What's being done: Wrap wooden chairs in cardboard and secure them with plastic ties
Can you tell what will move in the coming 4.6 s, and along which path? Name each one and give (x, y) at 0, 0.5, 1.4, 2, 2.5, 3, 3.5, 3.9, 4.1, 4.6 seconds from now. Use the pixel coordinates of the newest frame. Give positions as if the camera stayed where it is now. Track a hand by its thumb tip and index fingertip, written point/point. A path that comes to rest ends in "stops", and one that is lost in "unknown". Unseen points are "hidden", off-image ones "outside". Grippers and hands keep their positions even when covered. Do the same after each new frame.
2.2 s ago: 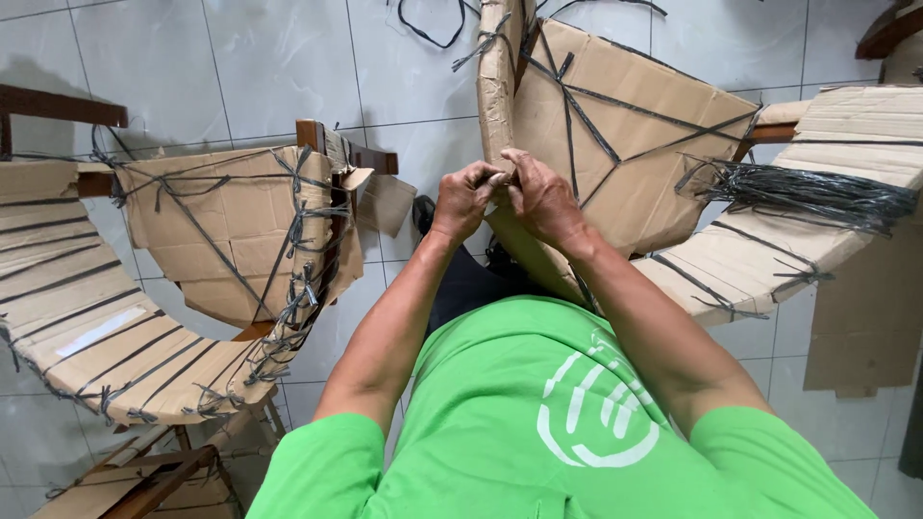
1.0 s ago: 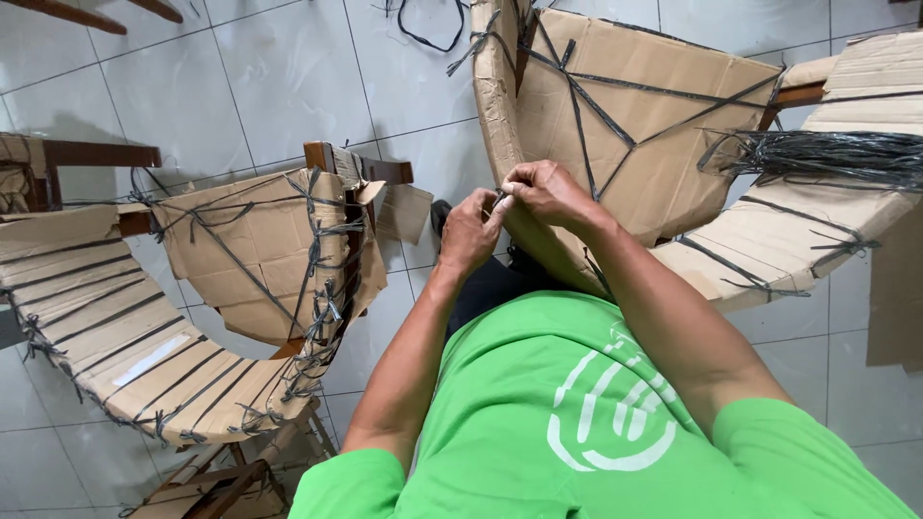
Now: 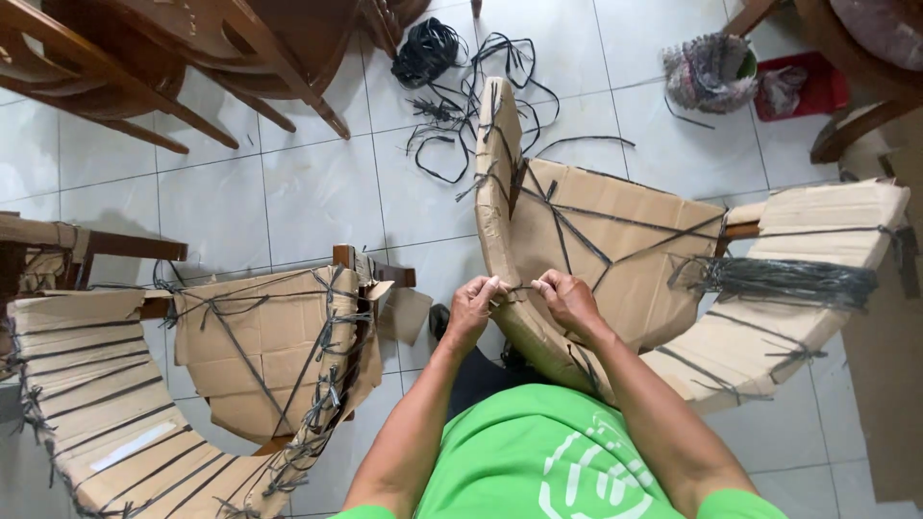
black plastic tie: (516, 290) (518, 288) (508, 286) (505, 281) (497, 276) stops
left hand: (498, 278)/(506, 291) (489, 278)/(497, 289) (510, 293)/(514, 292) (508, 283)/(503, 273) (495, 283)/(487, 260) (501, 292)/(485, 251) (499, 291)/(486, 255) (497, 290)/(486, 253) (497, 291)/(490, 251) (499, 289)/(495, 262)
right hand: (536, 287)/(537, 294) (539, 288)/(541, 297) (512, 275)/(503, 276) (517, 279)/(517, 285) (506, 287)/(500, 280) (507, 281)/(509, 272) (509, 279)/(499, 280) (506, 283)/(500, 279) (505, 288)/(502, 281) (516, 284)/(510, 284)

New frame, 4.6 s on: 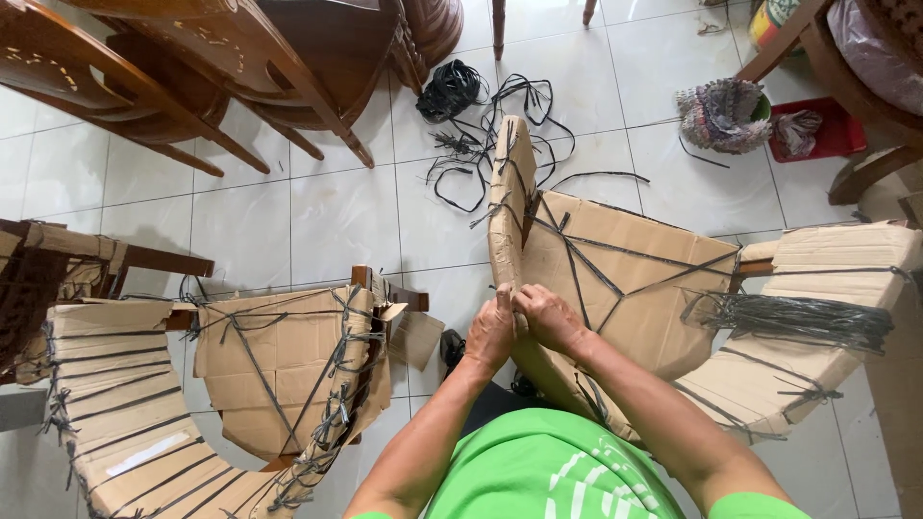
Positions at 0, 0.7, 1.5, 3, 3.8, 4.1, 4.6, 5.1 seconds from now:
black plastic tie: hidden hidden hidden hidden hidden (863, 313) (918, 317) (782, 310)
left hand: (510, 314)/(508, 288) (513, 316)/(505, 318) (503, 323)/(500, 324) (472, 380)/(461, 366) (456, 389)/(445, 378) (440, 403)/(429, 395) (444, 394)/(436, 385) (500, 380)/(497, 388)
right hand: (527, 310)/(522, 310) (518, 309)/(517, 314) (526, 299)/(527, 302) (874, 366)/(867, 350) (911, 328)/(901, 304) (892, 321)/(883, 310) outside unknown

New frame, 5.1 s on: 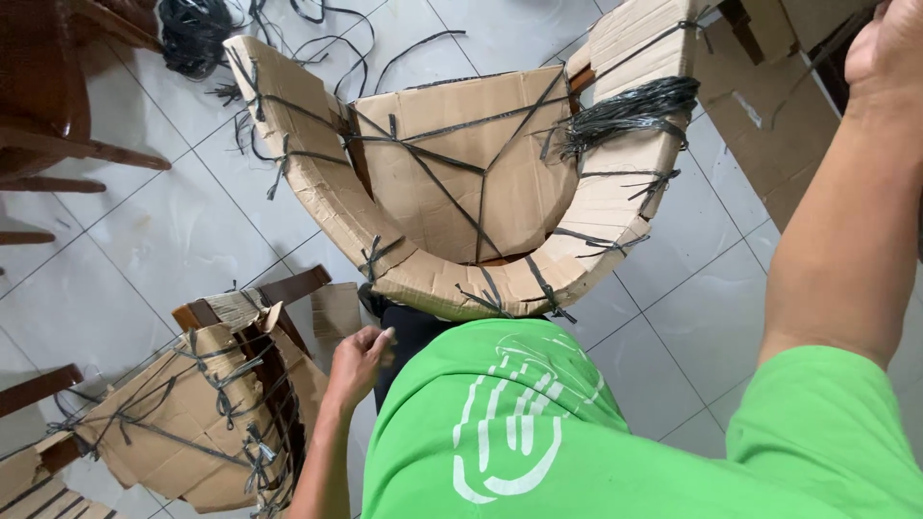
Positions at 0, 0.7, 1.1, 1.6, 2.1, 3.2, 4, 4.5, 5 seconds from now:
black plastic tie: (593, 127) (375, 242) (384, 261) (352, 222) (445, 184) (422, 248) (438, 216) (424, 249) (458, 231)
left hand: (389, 333)/(393, 341) (311, 220)/(347, 209) (321, 219)/(355, 226) (388, 238)/(406, 261) (296, 249)/(315, 266) (384, 214)/(396, 214) (399, 248)/(369, 229) (431, 250)/(442, 246) (400, 281)/(408, 289)

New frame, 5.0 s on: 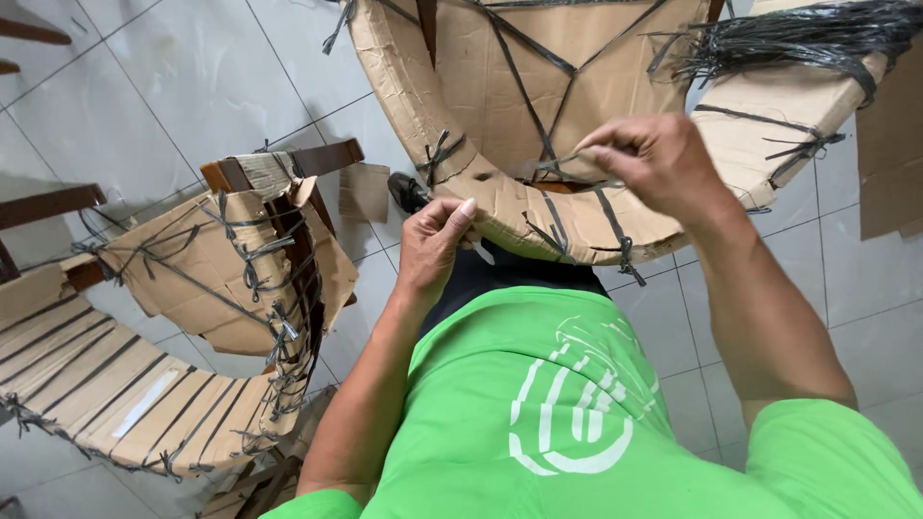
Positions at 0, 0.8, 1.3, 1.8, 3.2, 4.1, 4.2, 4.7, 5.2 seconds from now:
black plastic tie: (555, 160) (488, 189) (508, 190) (481, 212) (486, 219) (475, 205) (475, 205) (468, 207) (456, 213)
left hand: (470, 205)/(476, 215) (439, 323)/(444, 319) (481, 200)/(500, 206) (446, 233)/(456, 225) (493, 208)/(503, 202) (452, 202)/(477, 203) (450, 202)/(475, 205) (435, 201)/(456, 211) (439, 201)/(454, 213)
right hand: (593, 156)/(585, 153) (522, 170)/(520, 169) (521, 178)/(526, 177) (540, 170)/(550, 169) (484, 220)/(490, 217) (485, 183)/(489, 190) (484, 184)/(487, 191) (477, 179)/(480, 188) (459, 205)/(449, 202)

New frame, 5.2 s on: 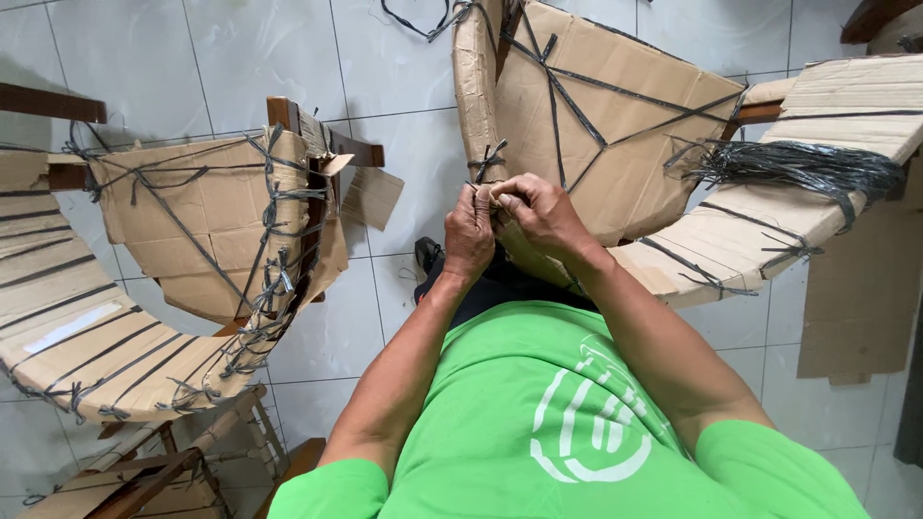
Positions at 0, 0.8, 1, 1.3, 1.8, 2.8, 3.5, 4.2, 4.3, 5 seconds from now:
black plastic tie: (493, 203) (492, 202) (481, 209) (481, 211) (456, 223) (535, 197) (492, 205) (526, 226) (524, 226) (506, 230)
left hand: (483, 187)/(490, 204) (466, 185)/(480, 193) (481, 216)/(476, 182) (477, 215)/(481, 178) (418, 226)/(423, 216) (505, 210)/(503, 201) (506, 206)/(507, 204) (514, 229)/(512, 228) (516, 232)/(514, 230) (501, 211)/(499, 222)
right hand: (498, 196)/(490, 192) (512, 196)/(509, 199) (518, 182)/(519, 195) (532, 165)/(529, 181) (605, 138)/(613, 163) (564, 185)/(577, 194) (517, 191)/(523, 201) (571, 200)/(567, 199) (550, 219)/(541, 199) (507, 241)/(510, 238)

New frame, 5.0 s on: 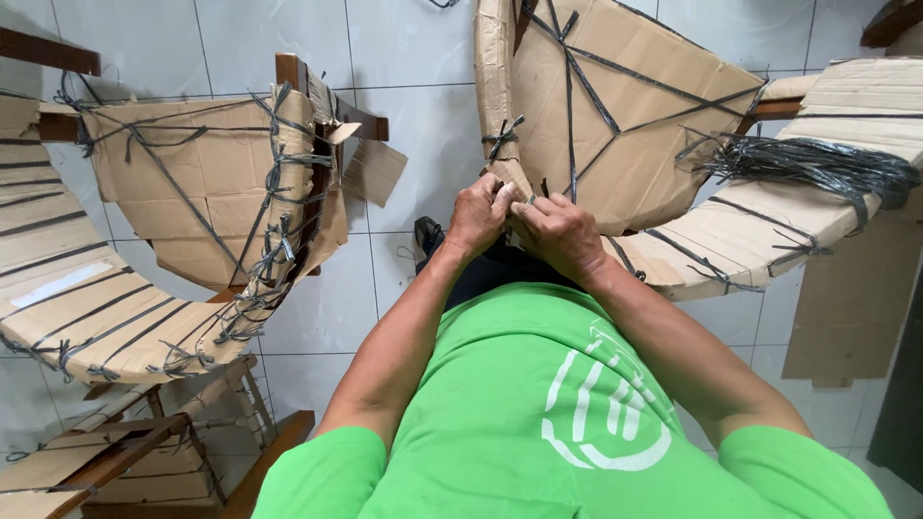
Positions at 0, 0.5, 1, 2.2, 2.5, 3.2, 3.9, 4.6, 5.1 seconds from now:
black plastic tie: (515, 206) (513, 209) (518, 208) (511, 208) (510, 207) (516, 203) (526, 201) (548, 196) (532, 186)
left hand: (510, 186)/(507, 198) (505, 207)/(496, 204) (517, 214)/(507, 220) (515, 212)/(505, 211) (502, 208)/(506, 206) (492, 213)/(494, 230) (504, 210)/(506, 224) (540, 201)/(541, 192) (538, 196)/(539, 191)
right hand: (516, 216)/(519, 213) (527, 215)/(527, 214) (524, 214)/(525, 215) (521, 211)/(522, 212) (523, 207)/(524, 207) (543, 191)/(546, 190) (559, 189)/(563, 192) (570, 197)/(571, 203) (540, 173)/(533, 175)

